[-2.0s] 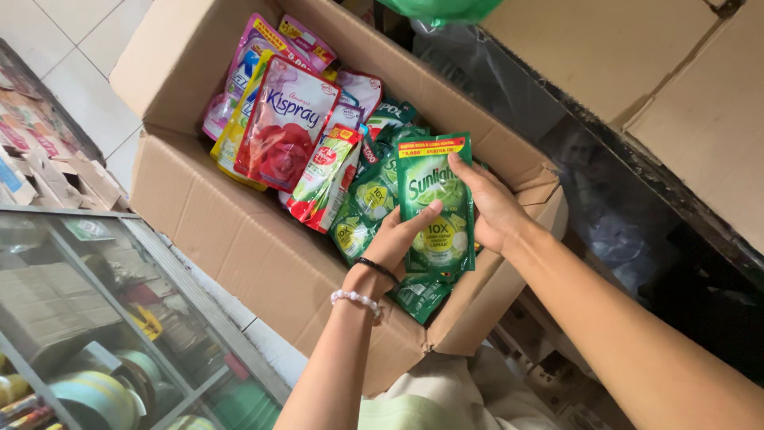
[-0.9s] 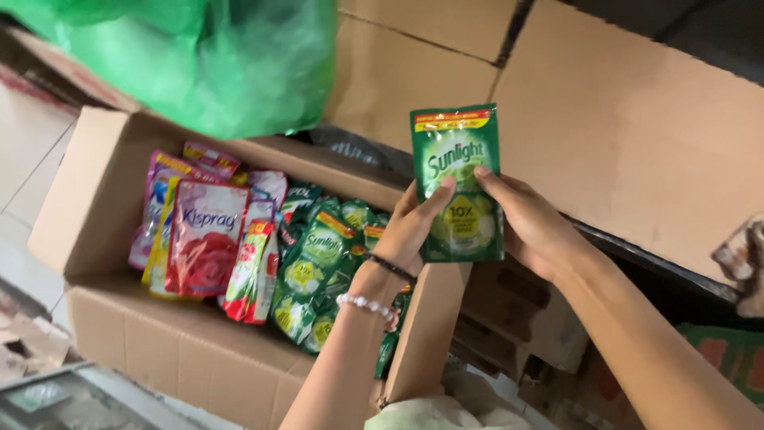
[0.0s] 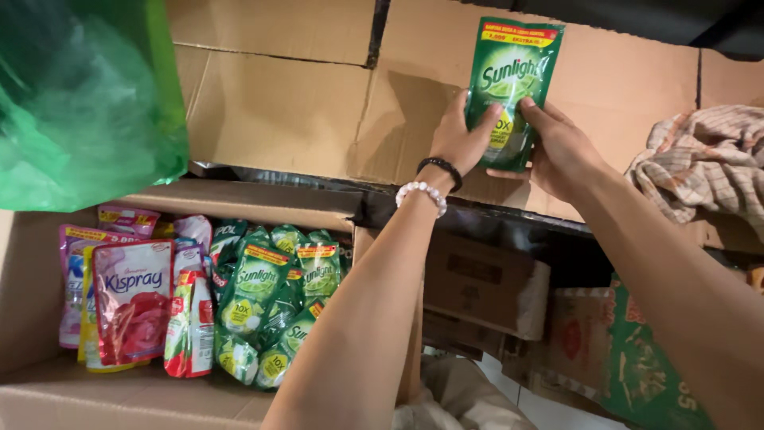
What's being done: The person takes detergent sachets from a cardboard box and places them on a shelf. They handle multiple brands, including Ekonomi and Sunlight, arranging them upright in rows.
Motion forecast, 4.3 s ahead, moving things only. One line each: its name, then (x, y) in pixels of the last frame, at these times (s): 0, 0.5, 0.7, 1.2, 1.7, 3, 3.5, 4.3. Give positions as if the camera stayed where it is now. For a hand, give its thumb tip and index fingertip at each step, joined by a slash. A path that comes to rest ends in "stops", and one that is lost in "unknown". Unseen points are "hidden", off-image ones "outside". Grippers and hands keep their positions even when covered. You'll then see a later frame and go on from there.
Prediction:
green Sunlight detergent pouch: (510, 93) (512, 99) (511, 98) (515, 97) (507, 92) outside outside outside
left hand: (500, 106)/(478, 90) (489, 116)/(474, 100) (483, 118)/(472, 103) (485, 117)/(480, 102) (480, 113)/(475, 98) outside outside outside
right hand: (529, 101)/(508, 100) (529, 105)/(507, 104) (526, 104)/(503, 105) (528, 107)/(507, 107) (524, 102)/(499, 105) outside outside outside

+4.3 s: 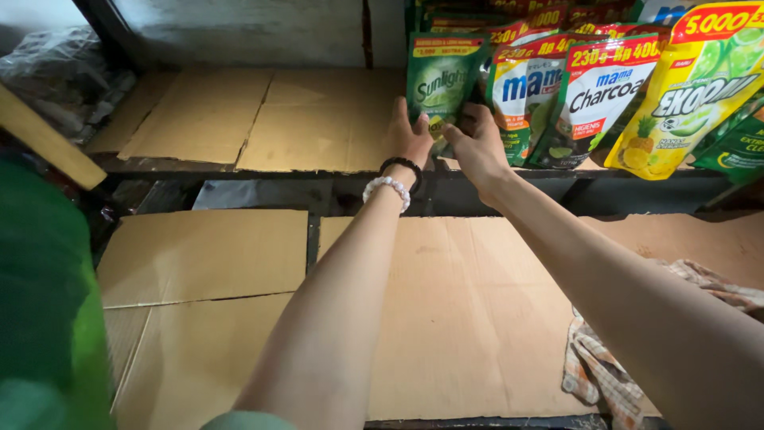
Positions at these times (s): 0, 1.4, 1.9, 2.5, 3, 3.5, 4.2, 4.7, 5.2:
left hand: (425, 114)/(402, 94) (415, 126)/(407, 115) (427, 158)/(400, 122) (439, 211)/(421, 165) (437, 262)/(423, 221) (400, 333)/(397, 308) (349, 384)/(349, 372) (306, 426)/(306, 423) outside
right hand: (445, 123)/(459, 103) (445, 131)/(448, 144) (438, 153)/(452, 138) (431, 188)/(444, 149) (417, 235)/(417, 205) (392, 306)/(386, 284) (345, 373)/(337, 355) (292, 413)/(286, 398) outside

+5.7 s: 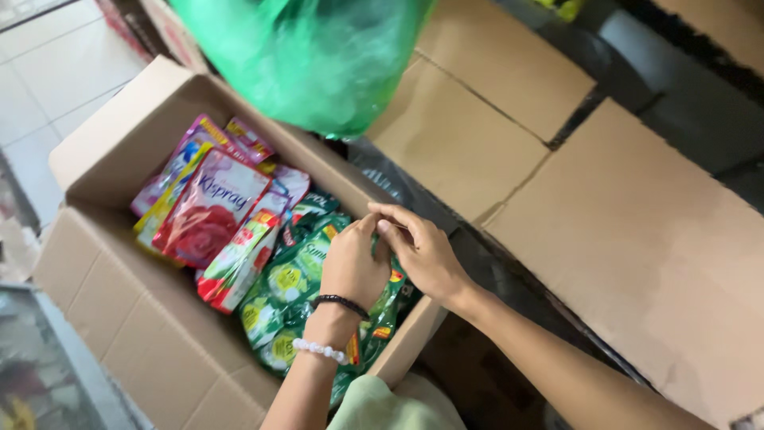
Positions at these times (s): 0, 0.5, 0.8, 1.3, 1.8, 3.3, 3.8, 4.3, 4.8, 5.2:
green Sunlight detergent pouch: (302, 266) (302, 266) (302, 266) (315, 270) (321, 272) (392, 273) (458, 265) (544, 261) (644, 258) (703, 269)
left hand: (382, 239)/(381, 222) (330, 257)/(328, 236) (305, 259)/(296, 238) (302, 267)/(285, 250) (313, 271)/(307, 252) (371, 237)/(396, 239) (452, 223)/(476, 229) (565, 216)/(582, 223) (675, 221)/(680, 227) (729, 247)/(723, 246)
right hand: (383, 224)/(375, 209) (323, 247)/(314, 230) (316, 252)/(324, 241) (317, 284)/(326, 281) (317, 285)/(315, 293) (410, 278)/(404, 262) (502, 260)/(484, 259) (614, 264)/(585, 259) (729, 279)/(696, 263) outside/(759, 277)

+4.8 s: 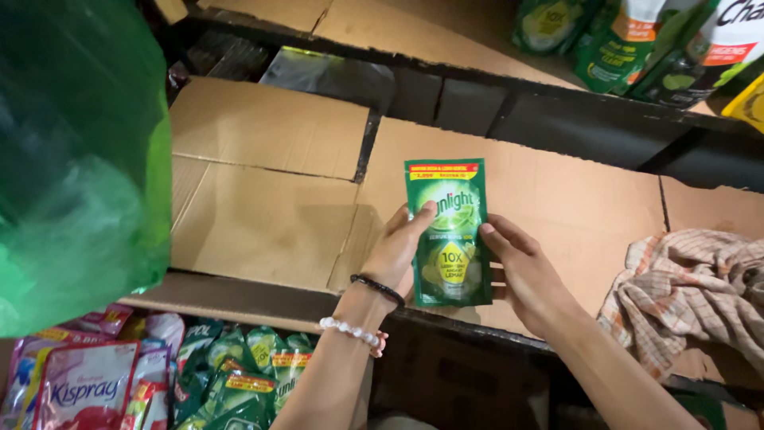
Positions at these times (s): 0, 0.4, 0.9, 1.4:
green Sunlight detergent pouch: (449, 233) (494, 215) (524, 182) (546, 107)
left hand: (431, 205)/(444, 203) (480, 201)/(484, 198) (506, 169)/(510, 164) (516, 102)/(525, 89)
right hand: (485, 228)/(473, 222) (534, 213)/(517, 207) (567, 182)/(544, 180) (587, 104)/(574, 101)

